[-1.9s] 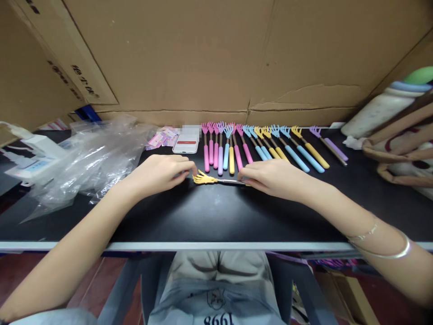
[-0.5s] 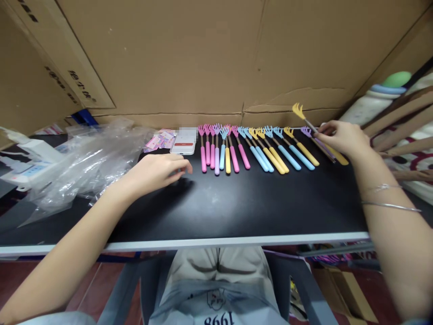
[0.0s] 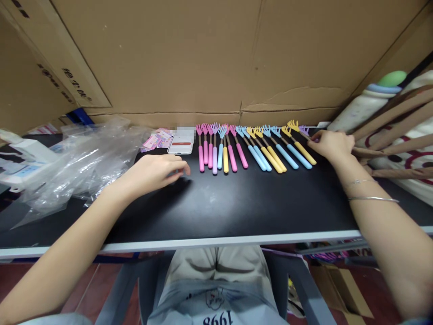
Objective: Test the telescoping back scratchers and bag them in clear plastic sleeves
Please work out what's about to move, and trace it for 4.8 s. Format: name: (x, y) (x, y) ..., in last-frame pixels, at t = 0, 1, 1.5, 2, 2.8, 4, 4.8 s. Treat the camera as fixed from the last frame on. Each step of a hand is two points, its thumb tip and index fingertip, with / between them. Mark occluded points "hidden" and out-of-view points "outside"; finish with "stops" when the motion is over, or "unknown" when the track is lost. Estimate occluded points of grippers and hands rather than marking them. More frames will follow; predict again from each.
purple back scratcher claw with telescoping metal rod: (313, 140) (313, 140) (315, 141) (295, 150) (226, 182) (226, 192) (224, 189)
purple handle grip: (320, 143) (320, 143) (322, 138) (286, 157) (239, 181) (248, 159) (250, 164)
left hand: (178, 172)/(184, 174) (180, 172)/(185, 175) (181, 174)/(186, 175) (186, 174)/(186, 177) (182, 170)/(179, 173) (212, 174)/(207, 179) (217, 188)/(217, 187)

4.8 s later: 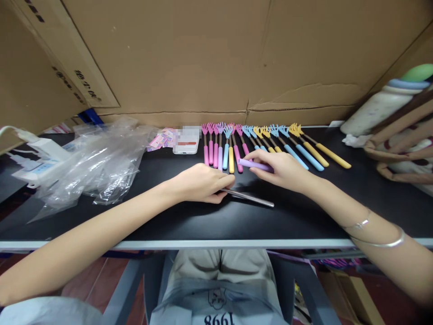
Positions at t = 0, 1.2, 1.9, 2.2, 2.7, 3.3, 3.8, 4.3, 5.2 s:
purple back scratcher claw with telescoping metal rod: (230, 191) (211, 159) (212, 160) (212, 161) (212, 163) (212, 164) (213, 164) (214, 167) (210, 163)
purple handle grip: (258, 166) (267, 160) (268, 162) (268, 163) (267, 164) (266, 164) (267, 165) (268, 170) (268, 170)
left hand: (222, 189)/(222, 188) (200, 160)/(199, 157) (201, 162)/(200, 159) (203, 163)/(201, 160) (202, 163)/(201, 161) (202, 165)/(202, 162) (205, 166)/(208, 163) (207, 169)/(212, 163) (209, 164)/(208, 161)
right hand: (252, 169)/(245, 162) (261, 163)/(254, 158) (260, 165)/(255, 160) (259, 166)/(256, 161) (258, 168)/(255, 162) (258, 166)/(255, 163) (260, 165)/(256, 164) (262, 170)/(259, 177) (260, 167)/(258, 177)

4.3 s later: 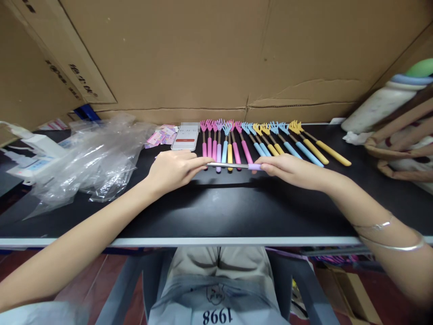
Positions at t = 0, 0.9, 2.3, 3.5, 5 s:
purple back scratcher claw with telescoping metal rod: (212, 164) (208, 160) (209, 160) (204, 155) (201, 151)
purple handle grip: (267, 167) (267, 167) (266, 160) (256, 159) (249, 150)
left hand: (205, 166)/(210, 160) (207, 161)/(206, 158) (206, 161)/(201, 162) (201, 156)/(202, 154) (202, 153)/(200, 151)
right hand: (260, 167)/(258, 175) (259, 164)/(257, 174) (258, 162)/(257, 159) (259, 161)/(255, 163) (266, 151)/(265, 156)

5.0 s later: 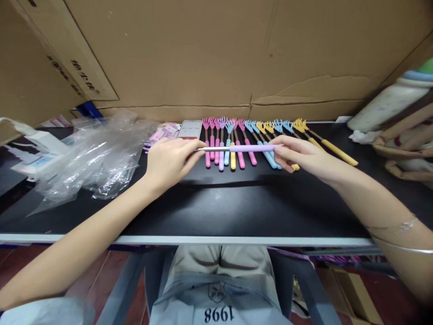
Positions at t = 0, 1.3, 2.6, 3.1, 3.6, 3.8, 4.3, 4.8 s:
purple back scratcher claw with telescoping metal rod: (204, 149) (204, 155) (204, 153) (205, 159) (210, 167) (210, 167) (204, 160) (206, 161)
purple handle grip: (253, 148) (248, 160) (249, 152) (247, 161) (250, 168) (250, 169) (246, 163) (246, 162)
left hand: (205, 151)/(203, 149) (209, 157)/(207, 152) (200, 154)/(194, 155) (205, 160)/(197, 160) (212, 166)/(202, 167) (213, 167)/(202, 167) (207, 161)/(201, 157) (207, 161)/(202, 158)
right hand: (271, 150)/(269, 155) (264, 155)/(263, 174) (269, 151)/(272, 160) (266, 158)/(267, 172) (263, 161)/(262, 181) (261, 162)/(261, 180) (272, 157)/(266, 162) (266, 165)/(265, 175)

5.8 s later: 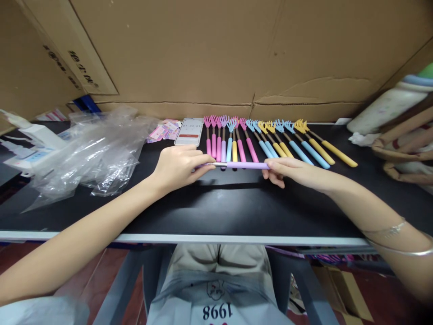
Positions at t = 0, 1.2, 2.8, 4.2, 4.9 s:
purple back scratcher claw with telescoping metal rod: (212, 163) (225, 170) (245, 157) (243, 152) (244, 160)
purple handle grip: (248, 165) (259, 173) (371, 160) (396, 159) (341, 162)
left hand: (215, 165)/(210, 162) (218, 169)/(215, 167) (154, 155)/(149, 150) (126, 147)/(125, 141) (172, 160)/(162, 158)
right hand: (265, 163)/(266, 179) (255, 175)/(253, 178) (344, 160)/(354, 161) (381, 163)/(395, 162) (335, 162)/(341, 164)

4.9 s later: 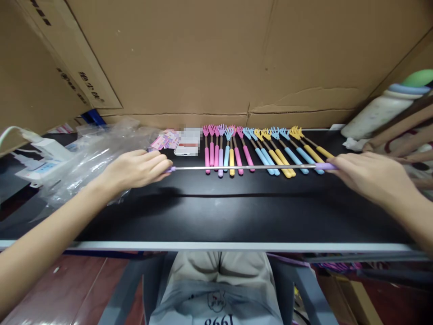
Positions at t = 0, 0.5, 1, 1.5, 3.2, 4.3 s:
purple back scratcher claw with telescoping metal rod: (240, 167) (229, 180) (230, 180) (237, 166) (229, 174) (237, 173)
purple handle grip: (334, 167) (265, 181) (264, 182) (322, 169) hidden (313, 179)
left hand: (172, 168)/(162, 167) (221, 180)/(210, 181) (223, 179)/(216, 179) (176, 166)/(168, 164) (191, 174)/(183, 176) (190, 170)/(183, 170)
right hand: (327, 167)/(335, 169) (260, 181)/(266, 182) (242, 180)/(242, 182) (301, 169)/(308, 170) unknown

